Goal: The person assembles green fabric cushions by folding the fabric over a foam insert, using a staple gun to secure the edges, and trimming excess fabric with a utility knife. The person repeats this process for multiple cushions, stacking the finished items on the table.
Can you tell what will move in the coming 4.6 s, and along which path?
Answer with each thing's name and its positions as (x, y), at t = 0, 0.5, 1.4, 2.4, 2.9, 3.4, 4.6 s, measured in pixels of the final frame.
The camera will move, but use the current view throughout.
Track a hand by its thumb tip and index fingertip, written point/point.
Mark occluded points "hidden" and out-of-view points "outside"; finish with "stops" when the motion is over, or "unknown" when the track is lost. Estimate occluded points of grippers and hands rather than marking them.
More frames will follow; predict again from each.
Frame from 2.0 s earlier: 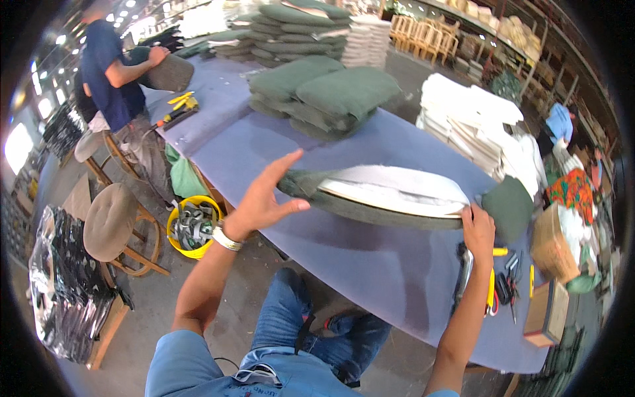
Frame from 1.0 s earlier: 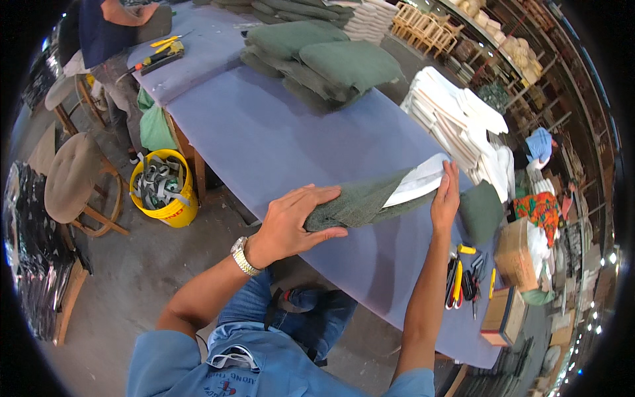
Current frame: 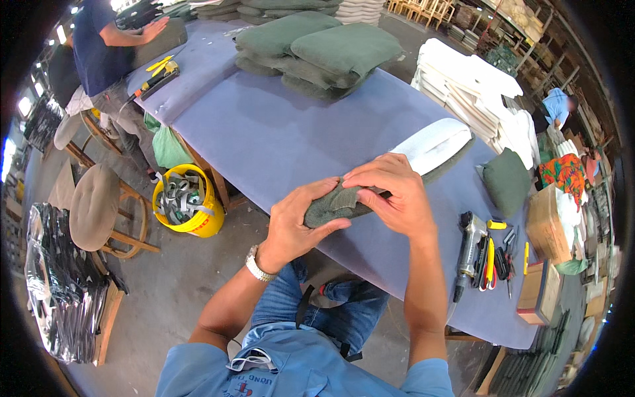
green fabric cushion with white lining: (395, 169) (417, 167) (399, 173) (410, 188) (411, 192) (413, 193) (413, 197)
yellow utility knife: (490, 260) (490, 260) (513, 251) (415, 247) (410, 250) stops
left hand: (347, 224)/(330, 185) (336, 197)/(331, 189) (348, 183)/(325, 204) (353, 209)/(326, 226) (350, 214)/(319, 233) (349, 215)/(319, 233) (348, 221)/(319, 238)
right hand: (356, 192)/(350, 181) (344, 183)/(349, 175) (502, 257)/(509, 254) (401, 226)/(402, 231) (402, 229)/(398, 234) (394, 228)/(392, 236) (404, 227)/(396, 235)

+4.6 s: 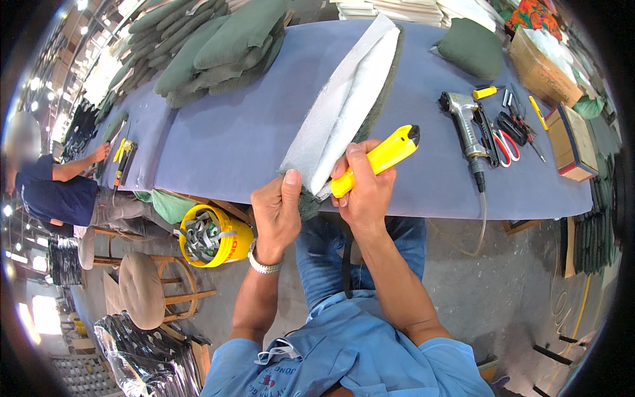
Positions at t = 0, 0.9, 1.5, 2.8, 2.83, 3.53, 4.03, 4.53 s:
green fabric cushion with white lining: (345, 111) (361, 111) (320, 117) (312, 88) (312, 89) (317, 129) (328, 141) (329, 140)
yellow utility knife: (374, 162) (527, 165) (528, 175) stops
left hand: (292, 170)/(283, 201) (291, 201)/(279, 157) (255, 167)/(232, 137) (240, 128)/(232, 113) (240, 130)/(232, 114) (295, 191)/(268, 169) (306, 192)/(278, 173) (288, 194)/(277, 181)
right hand: (353, 143)/(351, 156) (506, 160)/(516, 166) (468, 244)/(451, 215) (244, 117)/(235, 109) (242, 119)/(240, 111) (274, 176)/(284, 169) (286, 172)/(287, 167) (295, 187)/(284, 177)

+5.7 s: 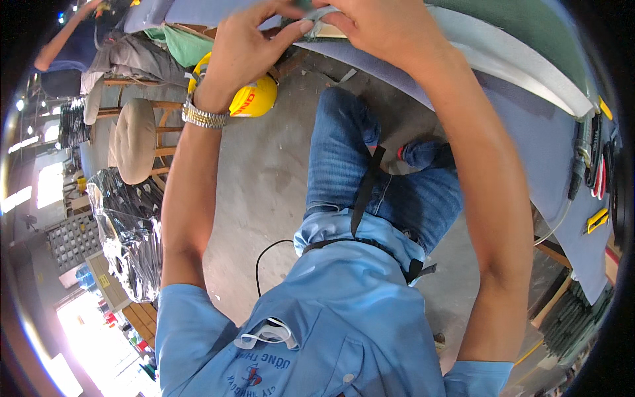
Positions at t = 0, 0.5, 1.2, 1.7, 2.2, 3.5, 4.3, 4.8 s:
green fabric cushion with white lining: (486, 50) (460, 9) outside outside outside (426, 6) (443, 15) outside
left hand: (303, 31)/(292, 13) outside outside outside outside outside outside outside
right hand: (331, 11)/(333, 6) (332, 7)/outside (319, 8)/outside outside outside outside outside outside

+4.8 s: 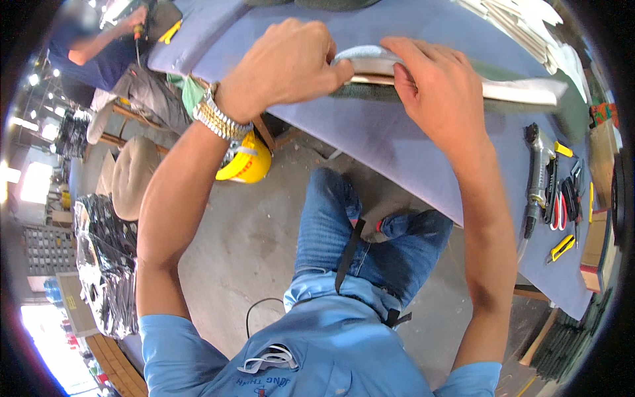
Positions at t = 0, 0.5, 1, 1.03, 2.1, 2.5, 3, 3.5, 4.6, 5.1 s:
green fabric cushion with white lining: (437, 84) (446, 51) (445, 50) (451, 53) (456, 65) (450, 57) (451, 47) (458, 60) (451, 61) (450, 63)
yellow utility knife: (563, 247) (563, 247) (563, 247) (563, 247) (565, 248) (537, 171) (469, 96) (463, 112) (469, 114) (466, 117)
left hand: (343, 64)/(315, 64) (382, 55)/(347, 63) (387, 64)/(381, 48) (381, 60)/(378, 46) (382, 86)/(385, 75) (367, 76)/(370, 65) (368, 74)/(374, 67) (376, 83)/(378, 73) (366, 88)/(374, 81) (364, 89)/(371, 80)
right hand: (397, 64)/(392, 48) (423, 45)/(414, 32) (399, 41)/(394, 29) (395, 40)/(390, 28) (564, 240)/(570, 244) (532, 167)/(537, 154) (458, 74)/(458, 79) (453, 86)/(449, 96) (464, 91)/(454, 94) (460, 94)/(451, 97)

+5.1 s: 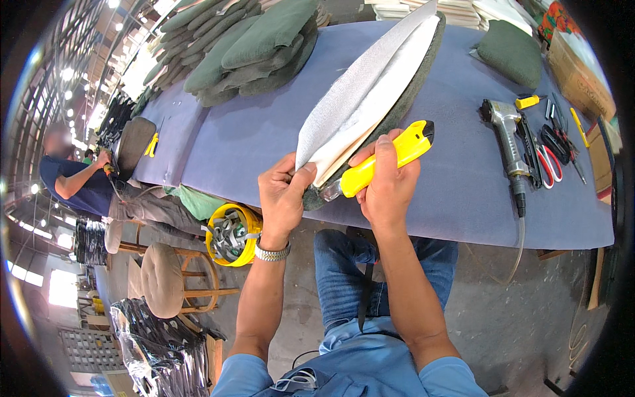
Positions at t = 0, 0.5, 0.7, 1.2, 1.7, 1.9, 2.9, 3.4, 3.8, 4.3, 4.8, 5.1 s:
green fabric cushion with white lining: (371, 102) (376, 107) (376, 107) (382, 110) (387, 116) (385, 132) (386, 142) (385, 143) (386, 141) (373, 150) (372, 163) (381, 159)
yellow utility knife: (385, 160) (387, 166) (386, 168) (394, 167) (434, 158) (524, 159) (563, 191) stops
left hand: (308, 167)/(313, 154) (313, 168)/(318, 157) (314, 168)/(318, 159) (323, 170)/(325, 159) (316, 169)/(318, 158) (292, 169)/(292, 160) (290, 203)/(291, 168) (297, 192)/(285, 169) (293, 193)/(285, 171) (300, 191)/(281, 172) (294, 186)/(281, 174) (290, 185)/(276, 177)
right hand: (380, 135)/(377, 140) (382, 141)/(379, 146) (382, 143)/(379, 146) (393, 143)/(391, 142) (428, 132)/(427, 142) (512, 137)/(512, 145) (315, 207)/(296, 175) (310, 184)/(304, 174) (297, 186)/(299, 178) (298, 168)/(297, 160) (302, 178)/(290, 171) (297, 179)/(285, 170)

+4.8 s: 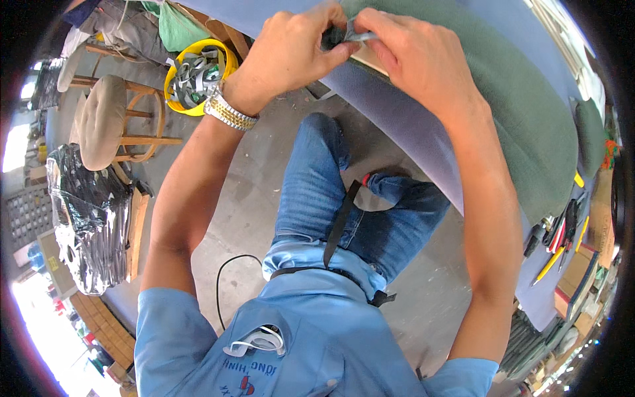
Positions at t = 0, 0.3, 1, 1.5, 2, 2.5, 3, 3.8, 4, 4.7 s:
green fabric cushion with white lining: (476, 99) (481, 102) (468, 91) (470, 92) (462, 81) (463, 92) (477, 89) hidden hidden hidden
left hand: (345, 46)/(336, 21) (342, 42)/(328, 20) (339, 41)/(326, 21) (336, 40)/(324, 25) (326, 46)/(325, 13) (456, 229)/(471, 213) (392, 14)/outside unknown
right hand: (371, 44)/(361, 25) (365, 41)/(355, 20) (354, 32)/(357, 26) (355, 33)/(357, 25) (448, 60)/(458, 41) (544, 167)/(550, 156) (555, 170)/(549, 150) (523, 161)/(515, 143) (575, 141)/(564, 107) unknown

